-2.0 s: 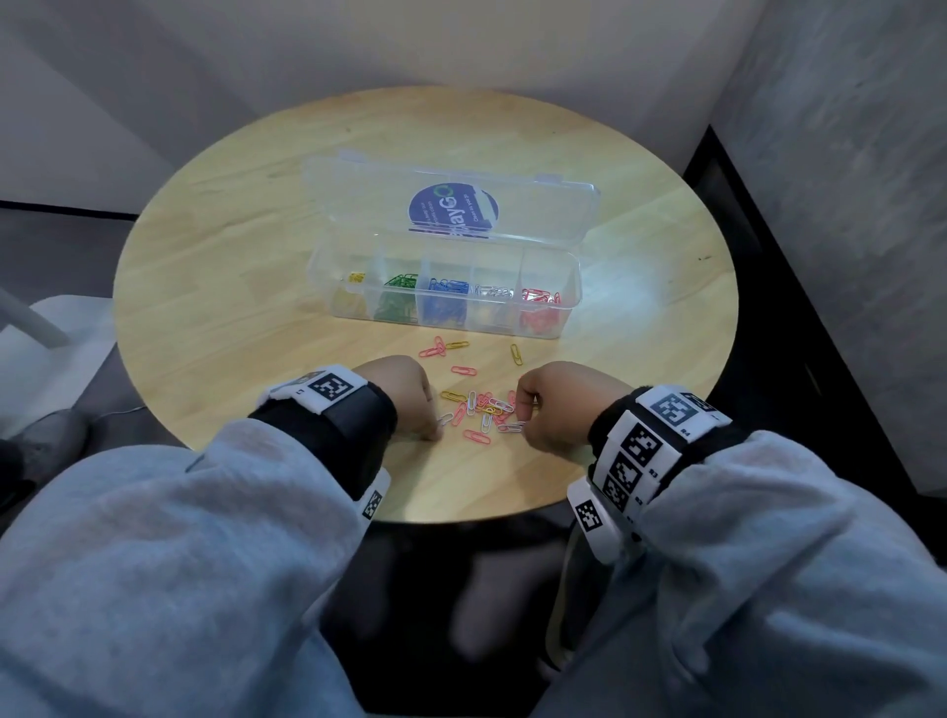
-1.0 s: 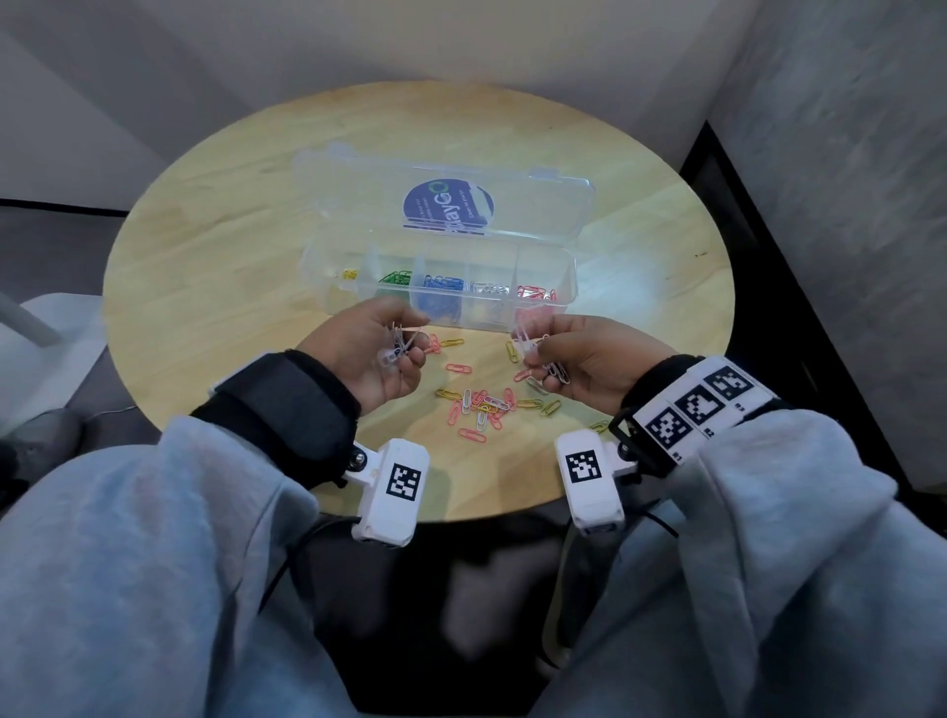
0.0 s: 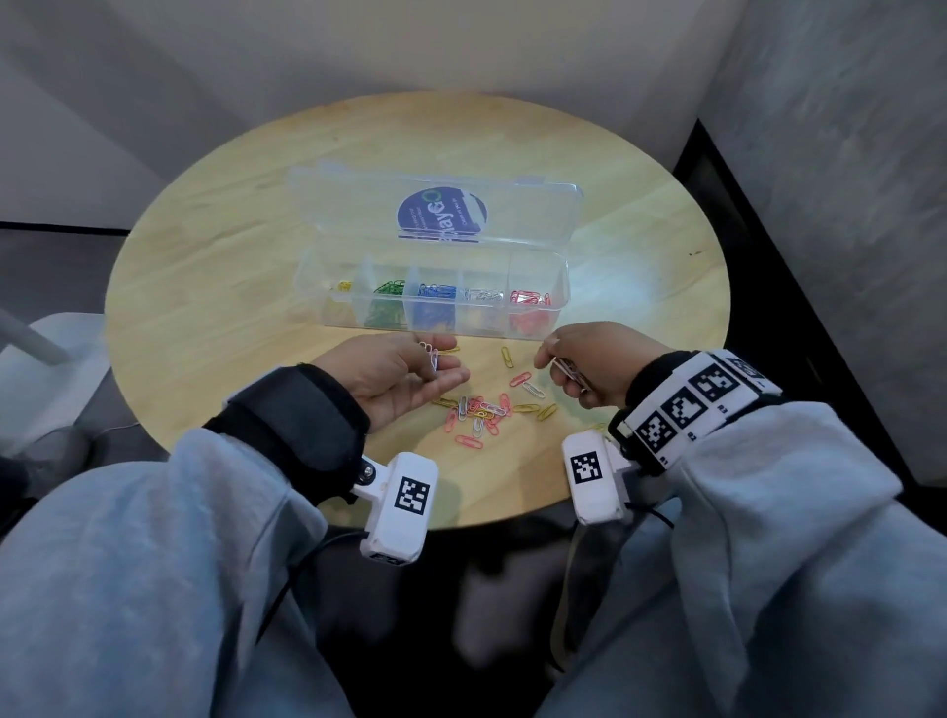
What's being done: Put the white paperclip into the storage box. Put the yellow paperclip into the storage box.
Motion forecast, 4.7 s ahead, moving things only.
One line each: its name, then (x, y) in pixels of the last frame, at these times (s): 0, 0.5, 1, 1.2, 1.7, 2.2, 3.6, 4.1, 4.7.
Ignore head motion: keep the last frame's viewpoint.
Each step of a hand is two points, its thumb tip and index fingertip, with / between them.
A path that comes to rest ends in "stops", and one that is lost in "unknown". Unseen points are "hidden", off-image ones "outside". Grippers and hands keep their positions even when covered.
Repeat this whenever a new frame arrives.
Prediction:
bunch of white paperclips: (570, 373) hidden hidden hidden (547, 385) hidden hidden hidden hidden
left hand: (429, 380)/(457, 348) (480, 398)/(450, 388) (469, 434)/(467, 420) (462, 431)/(460, 429) (447, 384)/(443, 396) (430, 347)/(430, 350) (481, 252)/(487, 253) (468, 327)/(485, 324) (483, 423)/(457, 397)
right hand: (560, 350)/(542, 367) (533, 383)/(553, 386) (539, 398)/(541, 401) (531, 390)/(539, 392) (516, 371)/(522, 373) (511, 422)/(512, 417) (529, 264)/(499, 241) (555, 361)/(559, 363) (593, 431)/(591, 415)

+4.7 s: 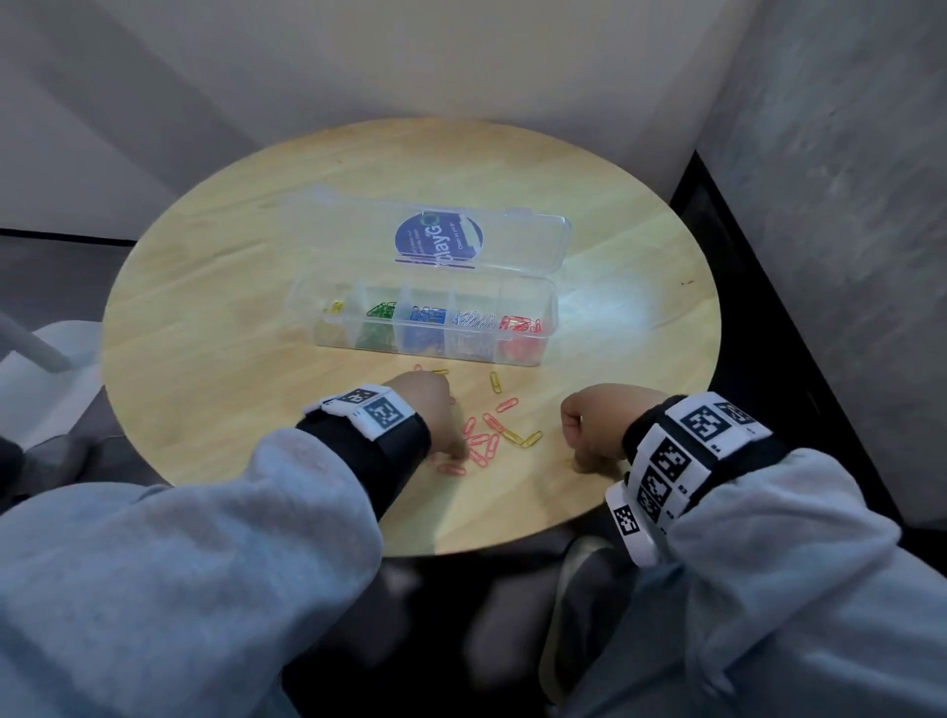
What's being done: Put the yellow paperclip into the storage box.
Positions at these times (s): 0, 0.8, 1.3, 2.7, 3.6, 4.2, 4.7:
left hand: (467, 448)/(443, 421) (448, 441)/(446, 431) (452, 443)/(442, 442) (403, 359)/(413, 360) (422, 372)/(435, 352) (431, 377)/(430, 370) (450, 402)/(437, 394)
right hand: (576, 460)/(576, 444) (515, 446)/(512, 427) (519, 440)/(515, 443) (501, 440)/(510, 437) (509, 395)/(484, 380) (503, 394)/(501, 389) (511, 420)/(514, 421)

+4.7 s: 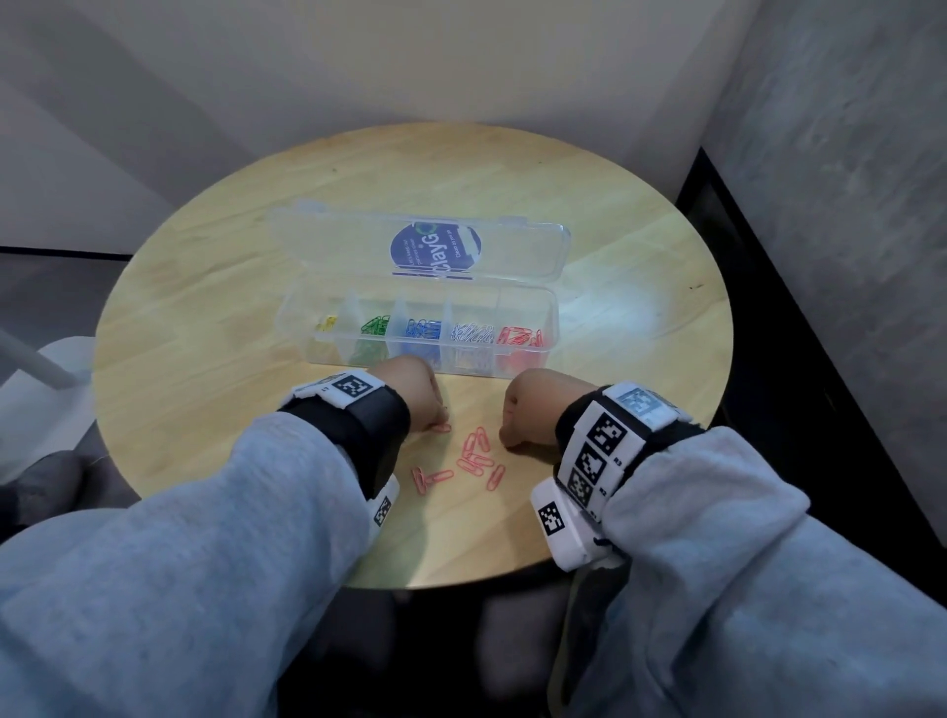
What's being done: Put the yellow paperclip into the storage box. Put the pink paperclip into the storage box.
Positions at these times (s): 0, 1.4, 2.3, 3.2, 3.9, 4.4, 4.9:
bunch of yellow paperclips: hidden (327, 354) (324, 324) stops
left hand: (447, 420)/(434, 412) (329, 345)/(362, 325) (380, 377)/(405, 370) (409, 402)/(432, 374) (418, 408)/(413, 408) (420, 411)/(411, 412) (419, 398)/(400, 387)
right hand: (512, 438)/(516, 439) (460, 373)/(433, 371) (520, 442)/(497, 422) (482, 466)/(463, 417) (482, 454)/(476, 448) (485, 450)/(468, 454) (486, 456)/(484, 453)

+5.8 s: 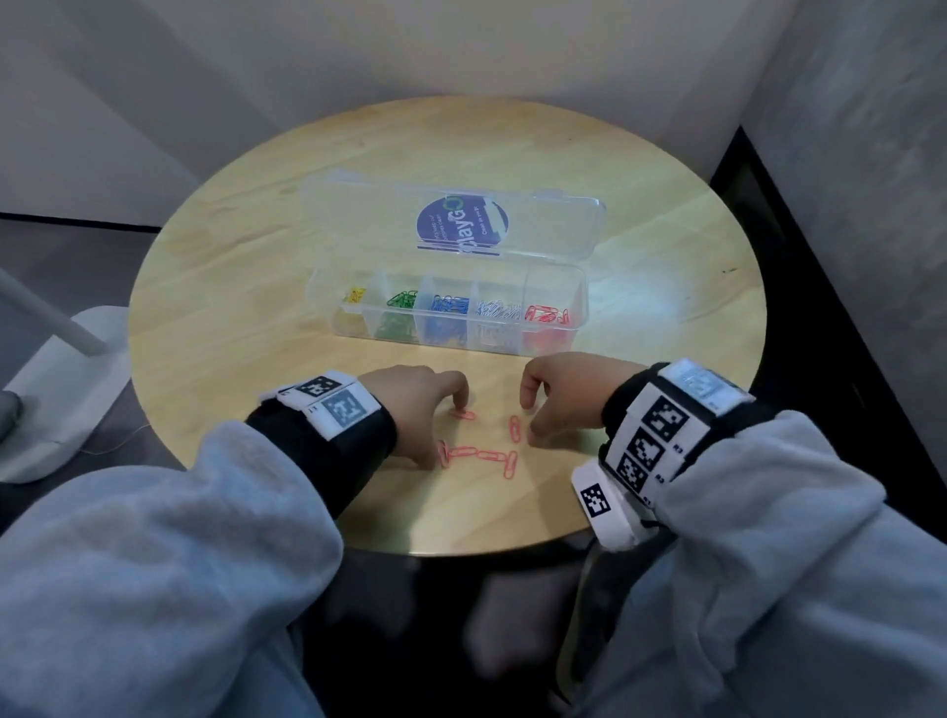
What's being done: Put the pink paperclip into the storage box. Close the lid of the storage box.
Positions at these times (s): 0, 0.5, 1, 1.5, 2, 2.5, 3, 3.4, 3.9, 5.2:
bunch of pink paperclips: hidden hidden hidden hidden (418, 400) (411, 376) (433, 353) (450, 334) (472, 311) hidden
bunch of pink paperclips: hidden hidden hidden hidden (531, 401) hidden hidden hidden (595, 311) hidden
left hand: (439, 458)/(459, 403) (457, 448)/(453, 434) (455, 447)/(450, 432) (447, 456)/(447, 445) (439, 389)/(433, 383) (420, 364)/(423, 350) (434, 385)/(430, 386) (439, 380)/(439, 381) (509, 281)/(511, 297) (408, 188)/(409, 143)
right hand: (532, 431)/(525, 408) (518, 451)/(500, 428) (494, 466)/(494, 447) (511, 458)/(513, 465) (513, 394)/(519, 385) (494, 433)/(504, 421) (476, 469)/(486, 462) (497, 456)/(509, 458) (581, 308)/(594, 294) (584, 240)/(601, 157)

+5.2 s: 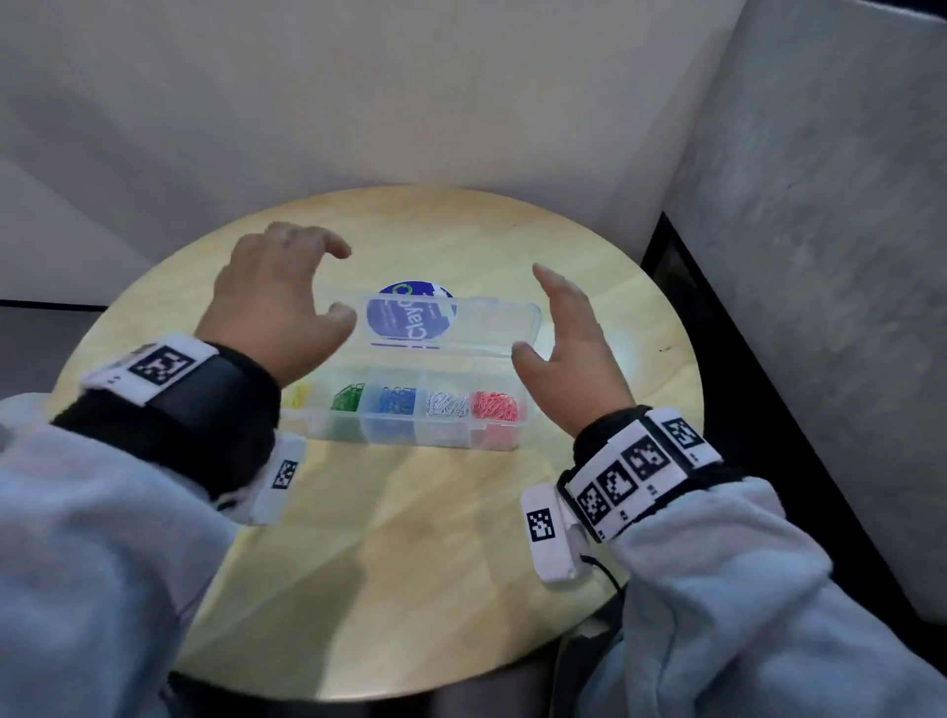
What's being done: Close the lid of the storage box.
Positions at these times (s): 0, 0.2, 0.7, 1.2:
clear plastic storage box lid: (411, 323) (406, 328) (397, 403) (391, 404)
left hand: (344, 301)/(347, 256) (292, 343)/(302, 298) (299, 451)/(303, 386) (286, 442)/(296, 410)
right hand: (522, 342)/(532, 265) (505, 348)/(502, 306) (500, 450)/(489, 394) (486, 448)/(495, 420)

